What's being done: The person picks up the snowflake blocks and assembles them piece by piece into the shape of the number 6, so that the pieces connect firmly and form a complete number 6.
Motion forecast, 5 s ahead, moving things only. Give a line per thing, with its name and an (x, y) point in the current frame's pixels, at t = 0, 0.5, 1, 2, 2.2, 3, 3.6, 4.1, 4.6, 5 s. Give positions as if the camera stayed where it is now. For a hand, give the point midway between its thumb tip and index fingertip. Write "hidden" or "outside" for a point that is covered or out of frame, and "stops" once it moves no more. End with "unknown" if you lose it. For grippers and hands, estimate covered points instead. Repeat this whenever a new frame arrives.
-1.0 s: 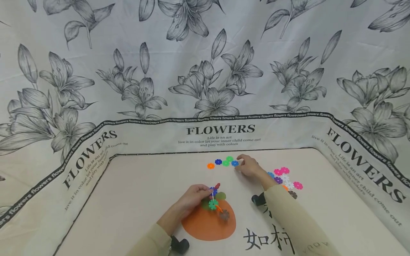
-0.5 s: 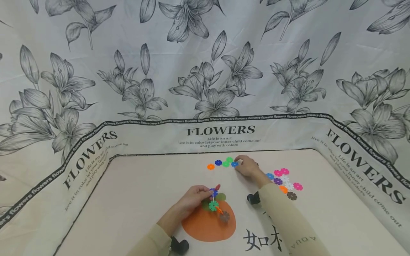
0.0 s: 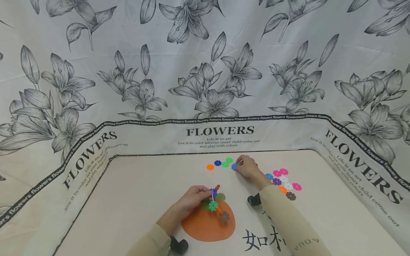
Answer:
light blue snowflake block: (234, 166) (236, 172) (233, 177) (221, 183) (220, 184) (220, 185) (221, 185) (217, 188) stops
right hand: (242, 165) (243, 168) (240, 175) (230, 180) (229, 181) (228, 182) (229, 182) (225, 186) (228, 178) (232, 165)

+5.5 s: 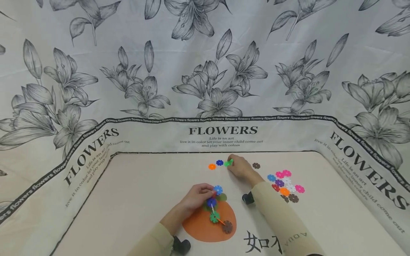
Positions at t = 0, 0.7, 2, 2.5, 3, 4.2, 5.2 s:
green snowflake block: (228, 163) (230, 173) (226, 186) (225, 188) (225, 187) (224, 190) (223, 190)
right hand: (234, 164) (237, 171) (235, 185) (232, 188) (232, 186) (229, 187) (231, 177)

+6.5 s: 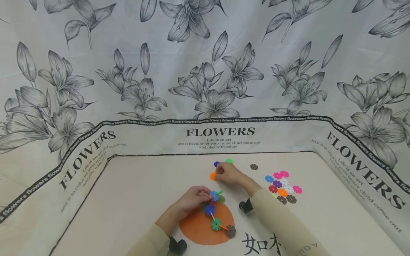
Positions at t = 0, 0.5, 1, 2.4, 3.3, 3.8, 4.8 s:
light blue snowflake block: (215, 196) (214, 196) (214, 196) (214, 196) (213, 197) (211, 200) (207, 204)
green snowflake block: (220, 193) (220, 192) (220, 192) (219, 193) (219, 194) (215, 195) (211, 197)
orange snowflake block: (213, 176) (222, 183) (228, 187) (224, 189) (223, 190) (219, 189) (215, 192)
right hand: (222, 176) (231, 180) (236, 184) (232, 187) (230, 188) (226, 187) (224, 187)

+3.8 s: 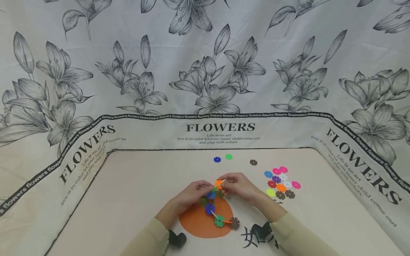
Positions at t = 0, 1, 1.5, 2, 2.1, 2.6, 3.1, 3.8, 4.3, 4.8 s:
dark blue snowflake block: (217, 159) (217, 159) (217, 159) (217, 160) (218, 162) (223, 168) (225, 173) (224, 183) (222, 185) (221, 187)
right hand: (225, 182) (224, 183) (227, 162) (223, 160) (223, 161) (230, 165) (233, 172) (233, 182) (230, 185) (228, 188)

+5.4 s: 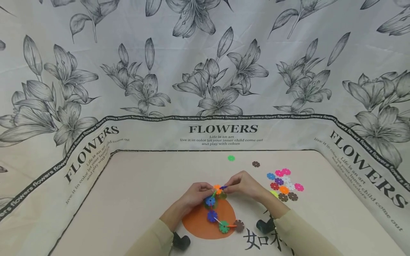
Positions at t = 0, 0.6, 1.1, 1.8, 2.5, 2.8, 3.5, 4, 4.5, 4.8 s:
green snowflake block: (231, 158) (231, 158) (231, 158) (232, 161) (235, 170) (235, 178) (229, 184) stops
right hand: (230, 189) (229, 186) (239, 157) (238, 161) (242, 168) (243, 175) (238, 182) (236, 182) stops

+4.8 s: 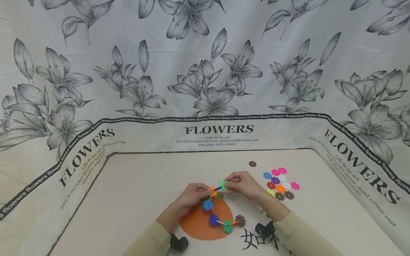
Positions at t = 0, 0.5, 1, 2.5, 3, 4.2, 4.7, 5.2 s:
light blue snowflake block: (208, 205) (208, 205) (213, 210) (211, 214) stops
green snowflake block: (211, 198) (210, 198) (213, 202) (209, 207) stops
orange snowflake block: (213, 192) (212, 192) (213, 195) (208, 200) stops
dark blue snowflake block: (218, 188) (217, 189) (217, 189) (211, 193) stops
green snowflake block: (223, 185) (222, 185) (219, 184) (214, 188) stops
brown snowflake block: (252, 164) (252, 164) (252, 164) (252, 163) (246, 169) (221, 185) stops
right hand: (231, 183) (229, 183) (227, 181) (258, 162) (253, 168) (229, 185) stops

